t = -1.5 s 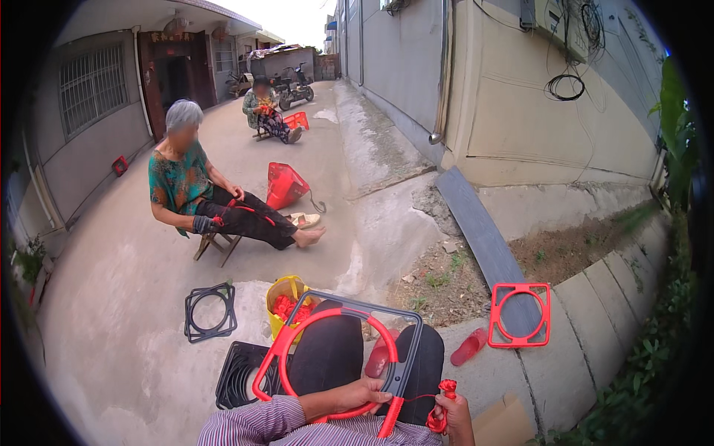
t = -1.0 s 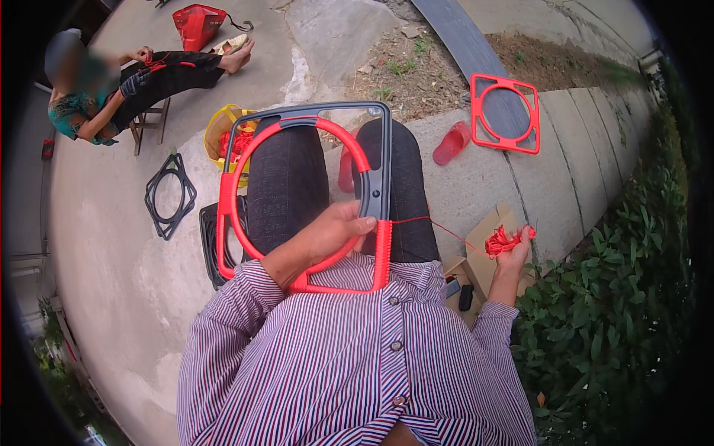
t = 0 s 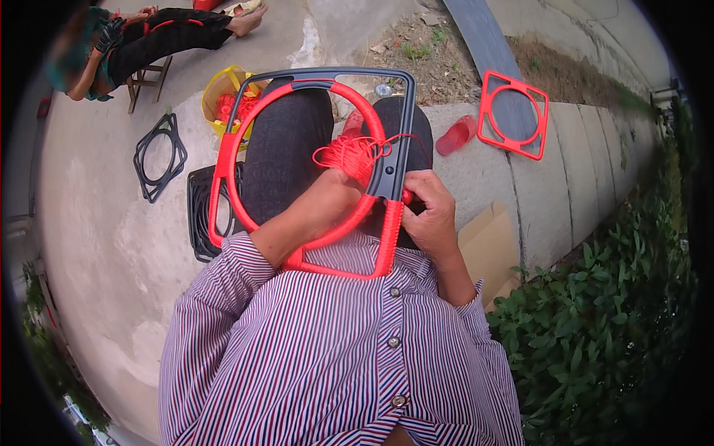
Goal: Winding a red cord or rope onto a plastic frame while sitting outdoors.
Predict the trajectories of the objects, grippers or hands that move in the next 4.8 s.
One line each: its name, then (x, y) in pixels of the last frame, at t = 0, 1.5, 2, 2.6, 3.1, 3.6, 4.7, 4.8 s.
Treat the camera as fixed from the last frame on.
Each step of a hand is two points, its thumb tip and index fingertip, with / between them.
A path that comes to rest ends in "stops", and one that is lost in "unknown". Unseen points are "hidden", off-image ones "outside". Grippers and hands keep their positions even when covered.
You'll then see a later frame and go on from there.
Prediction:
bundle of red cord: (353, 159) (435, 261) (352, 168) (484, 241) (432, 226) (454, 253) (344, 154) (366, 176)
left hand: (368, 198)/(383, 181) (356, 168)/(369, 176) (330, 152)/(333, 164) (346, 154)/(358, 150) (360, 185)/(380, 185) (356, 200)/(364, 207) (368, 200)/(381, 179) (364, 199)/(377, 185)
right hand: (392, 207)/(404, 189) (462, 245)/(454, 211) (402, 186)/(413, 150) (503, 223)/(491, 215) (419, 209)/(417, 209) (435, 238)/(439, 251) (382, 208)/(391, 185) (406, 204)/(412, 187)

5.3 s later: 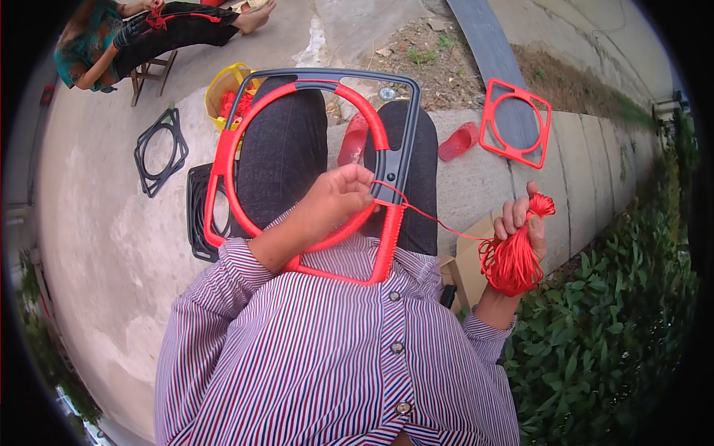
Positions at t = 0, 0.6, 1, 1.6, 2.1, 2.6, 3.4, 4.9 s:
black plastic frame partly wrapped in red cord: (312, 173) (309, 175) (320, 172) (292, 174) (307, 174) (310, 172) stops
bundle of red cord: (517, 250) (465, 229) (533, 231) (523, 236) (402, 238) (409, 174) (426, 216) (382, 165)
left hand: (367, 193)/(374, 184) (367, 197)/(369, 196) (378, 178)/(386, 197) (360, 175)/(362, 202) (362, 173)/(370, 182) (352, 186)/(355, 167) (359, 199)/(379, 198) (352, 168)/(359, 149)
right hand: (526, 218)/(526, 194) (478, 205)/(479, 196) (568, 212)/(562, 208) (544, 237)/(545, 222) (384, 210)/(387, 177) (415, 183)/(421, 162) (413, 205)/(410, 209) (388, 176)/(381, 154)

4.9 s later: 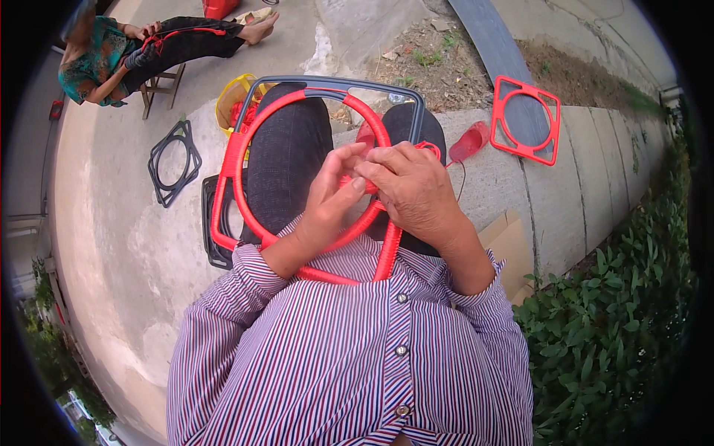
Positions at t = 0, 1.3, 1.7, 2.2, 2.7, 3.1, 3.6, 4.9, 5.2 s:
bundle of red cord: (388, 169) hidden hidden (554, 274) (470, 218) (564, 235) (428, 256) (517, 224) (451, 225)
left hand: (357, 174)/(364, 154) (371, 196)/(387, 192) (371, 194)/(385, 190) (371, 198)/(383, 178) (378, 205)/(380, 200) (365, 185)/(377, 188) (353, 161)/(379, 174) (367, 192)/(389, 178) (370, 197)/(385, 199)
right hand: (395, 180)/(386, 159) (421, 216)/(426, 199) (386, 212)/(397, 195) (585, 271)/(585, 250) (447, 210)/(452, 203) (580, 223)/(578, 224) (413, 251)/(412, 220) (533, 205)/(524, 196) (432, 213)/(432, 219)

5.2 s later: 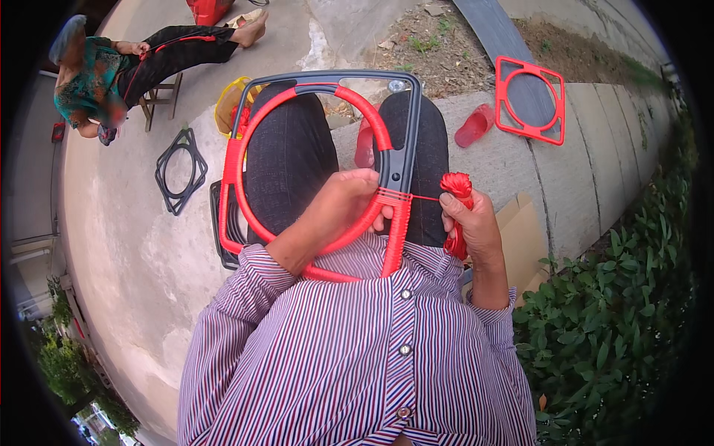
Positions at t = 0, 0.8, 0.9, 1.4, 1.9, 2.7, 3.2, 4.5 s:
bundle of red cord: (456, 214) (460, 156) (392, 172) (364, 160) (573, 254) (582, 228) (415, 229) (444, 212)
left hand: (369, 191)/(385, 191) (362, 169)/(373, 163) (359, 167)/(364, 147) (382, 197)/(395, 176) (368, 188)/(377, 169) (369, 176)/(377, 179) (357, 159)/(379, 165) (373, 185)/(394, 181)
right hand: (435, 202)/(437, 209) (454, 166)/(457, 144) (409, 178)/(405, 150) (402, 203)/(410, 177) (590, 230)/(580, 224) (602, 218)/(599, 212) (412, 230)/(409, 194) (435, 198)/(431, 195)

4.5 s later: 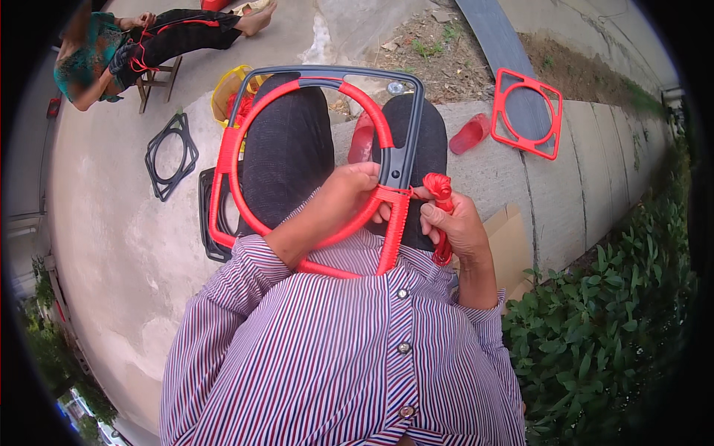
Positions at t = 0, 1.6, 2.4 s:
bundle of red cord: (442, 216) (370, 144) (515, 238)
left hand: (375, 183)/(396, 182) (365, 192)/(374, 166) (376, 210)/(388, 188)
right hand: (434, 202)/(430, 198) (412, 185)/(430, 164) (527, 218)/(528, 198)

